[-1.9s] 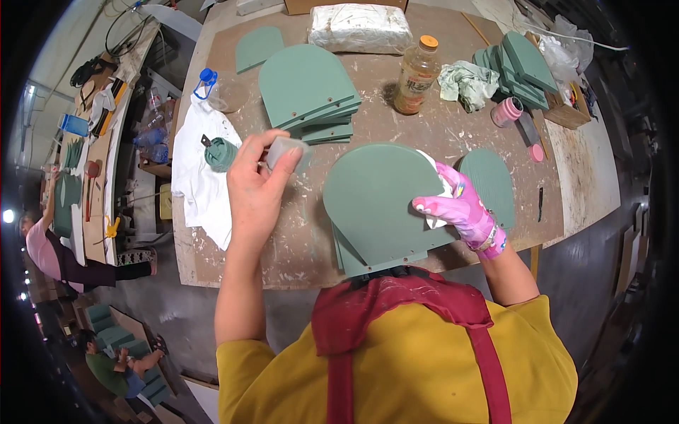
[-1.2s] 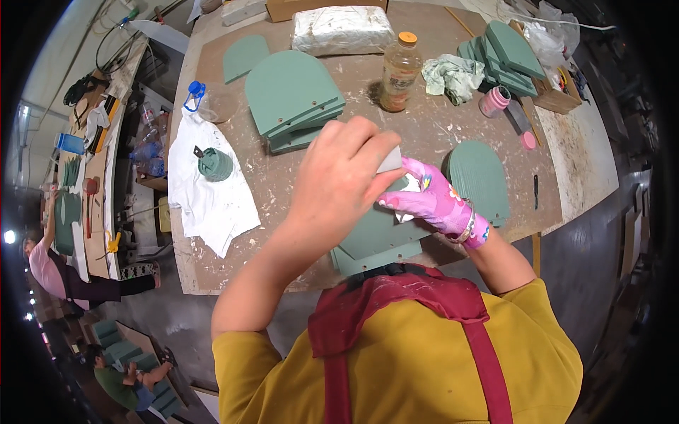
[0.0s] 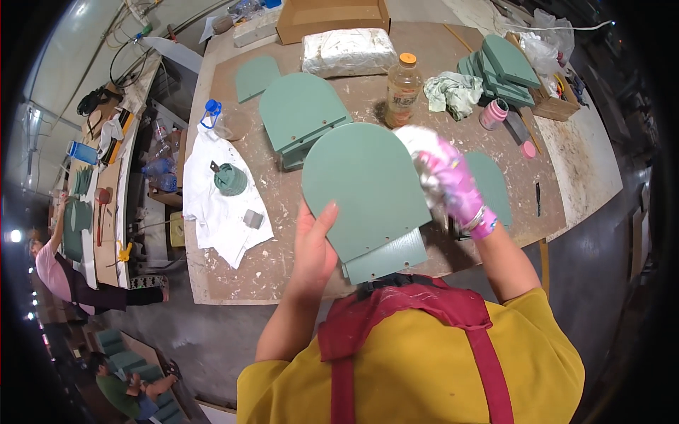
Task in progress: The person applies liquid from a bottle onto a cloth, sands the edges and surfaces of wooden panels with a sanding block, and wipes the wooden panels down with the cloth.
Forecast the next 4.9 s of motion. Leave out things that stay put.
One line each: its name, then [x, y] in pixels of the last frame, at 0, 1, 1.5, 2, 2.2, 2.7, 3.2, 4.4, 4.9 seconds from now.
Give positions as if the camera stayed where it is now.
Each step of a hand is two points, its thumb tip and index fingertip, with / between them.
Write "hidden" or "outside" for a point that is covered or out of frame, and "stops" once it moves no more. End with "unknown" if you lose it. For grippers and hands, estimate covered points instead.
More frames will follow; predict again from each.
green arched wooden panel: [364, 189] [345, 170] [396, 183] [379, 182] [368, 201] [364, 199] [365, 191] [369, 196] [364, 216]
white wiping cloth: [421, 157] [402, 123] [441, 130] [322, 202] [353, 133] [357, 156] [356, 238] [327, 241] [315, 186]
left hand: [334, 206]/[327, 178] [342, 192]/[318, 156] [359, 193]/[326, 147] [354, 217]/[344, 194] [358, 219]/[348, 194] [346, 209]/[350, 192] [337, 208]/[343, 193] [412, 243]/[417, 222] [410, 247]/[421, 224]
right hand: [426, 156]/[421, 137] [408, 138]/[411, 102] [442, 144]/[422, 130] [364, 204]/[356, 188] [377, 157]/[370, 138] [368, 175]/[364, 155] [377, 251]/[369, 233] [351, 247]/[332, 241] [337, 201]/[326, 188]

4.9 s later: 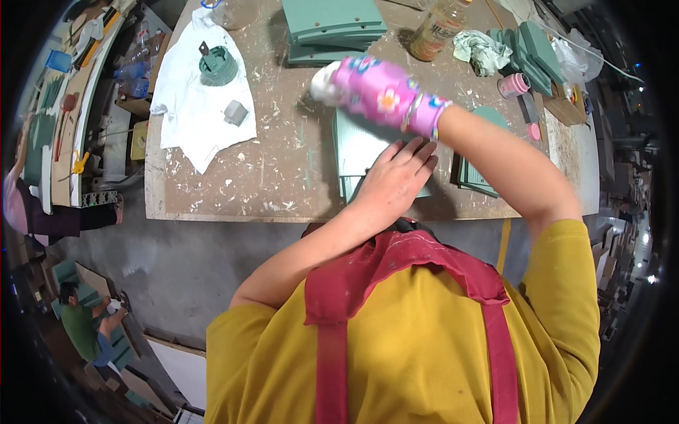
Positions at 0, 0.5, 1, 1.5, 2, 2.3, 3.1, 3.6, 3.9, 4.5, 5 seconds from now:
green arched wooden panel: [371, 132] [382, 120] [388, 131] [388, 131] [388, 131] [388, 131] [388, 131] [380, 111] [380, 114] [378, 128] [383, 133]
white wiping cloth: [327, 84] [344, 145] [472, 73] outside [487, 86] [464, 84] [479, 65] [333, 152] [335, 151] [388, 45] [448, 95]
plastic bottle with orange cap: [438, 29] [438, 29] [438, 29] [430, 28] [465, 40] [452, 19] [426, 13] [432, 21] stops
left hand: [418, 178]/[435, 157] [340, 137]/[327, 103] [387, 67]/[374, 36] [442, 51]/[422, 12] [449, 53]/[478, 42] [430, 27]/[463, 31] [428, 32]/[409, 1] [440, 191]/[447, 160] [453, 182]/[450, 150] [449, 171]/[453, 140] [360, 104]/[349, 79]
right hand: [348, 106]/[339, 90] [366, 156]/[360, 135] [497, 65]/[479, 49] [440, 4]/outside [508, 90]/[493, 73] [483, 89]/[473, 73] [477, 83]/[482, 61] [369, 161]/[350, 137] [365, 164]/[347, 155] [393, 56]/[394, 32] [455, 106]/[454, 97]

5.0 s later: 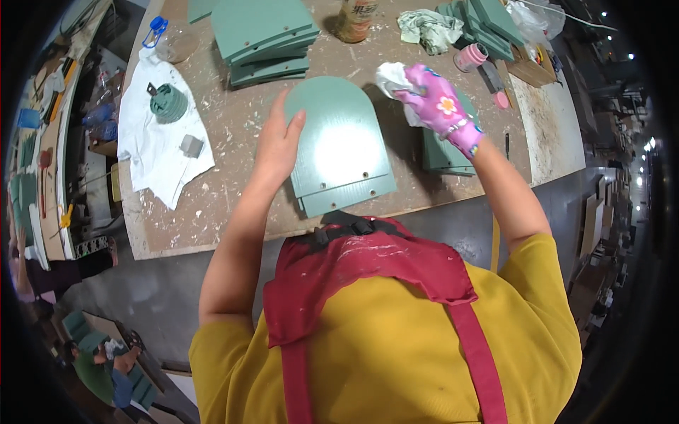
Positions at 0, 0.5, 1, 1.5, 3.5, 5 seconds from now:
white wiping cloth: [395, 83] [370, 162] [407, 139] [386, 136] [390, 131] [304, 185]
right hand: [404, 92]/[401, 83] [401, 188]/[389, 167] [427, 155]/[418, 143] [417, 155]/[404, 134] [400, 161]/[396, 152] [317, 195]/[304, 184]

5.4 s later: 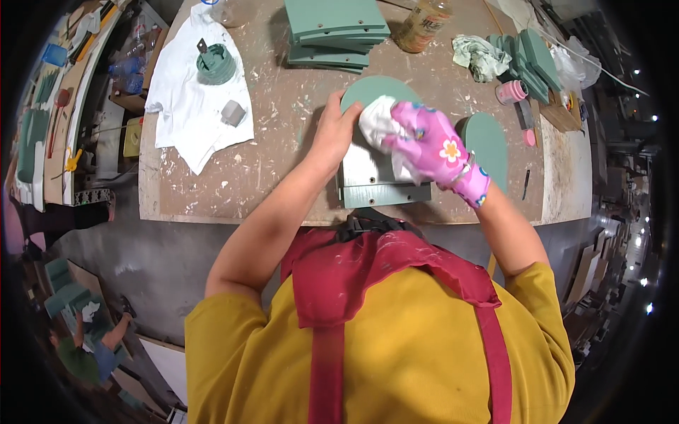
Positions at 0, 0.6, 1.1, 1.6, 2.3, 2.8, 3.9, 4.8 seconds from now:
green arched wooden panel: [384, 131] [386, 132] [386, 133] [389, 108] [382, 93] [429, 121] [418, 103] [386, 91]
white wiping cloth: [381, 125] [353, 172] [371, 125] [472, 108] [479, 78] [475, 166] [396, 99] [458, 111]
left hand: [355, 104]/[350, 96] [359, 105]/[353, 97] [358, 105]/[353, 97] [366, 94]/[359, 74] [344, 88]/[337, 55] [416, 126]/[430, 72] [382, 128]/[379, 103] [350, 136]/[343, 104]
right hand: [380, 154]/[378, 139] [369, 190]/[353, 173] [379, 153]/[376, 136] [488, 98]/[480, 83] [471, 75]/[470, 62] [472, 111]/[460, 101] [405, 134]/[412, 104] [462, 139]/[470, 116]

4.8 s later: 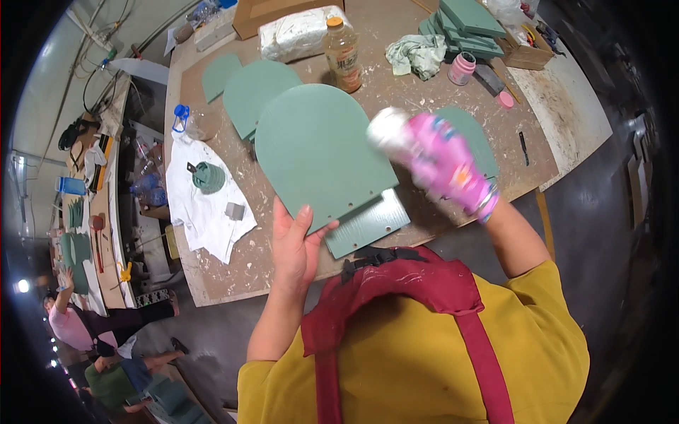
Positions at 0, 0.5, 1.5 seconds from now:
green arched wooden panel: [320, 154] [467, 177] [460, 142]
white wiping cloth: [390, 132] [444, 145] [497, 122]
left hand: [304, 205]/[295, 180] [429, 188]/[453, 187] [424, 111]/[417, 96]
right hand: [408, 154]/[403, 130] [469, 145]/[446, 127] [494, 115]/[487, 105]

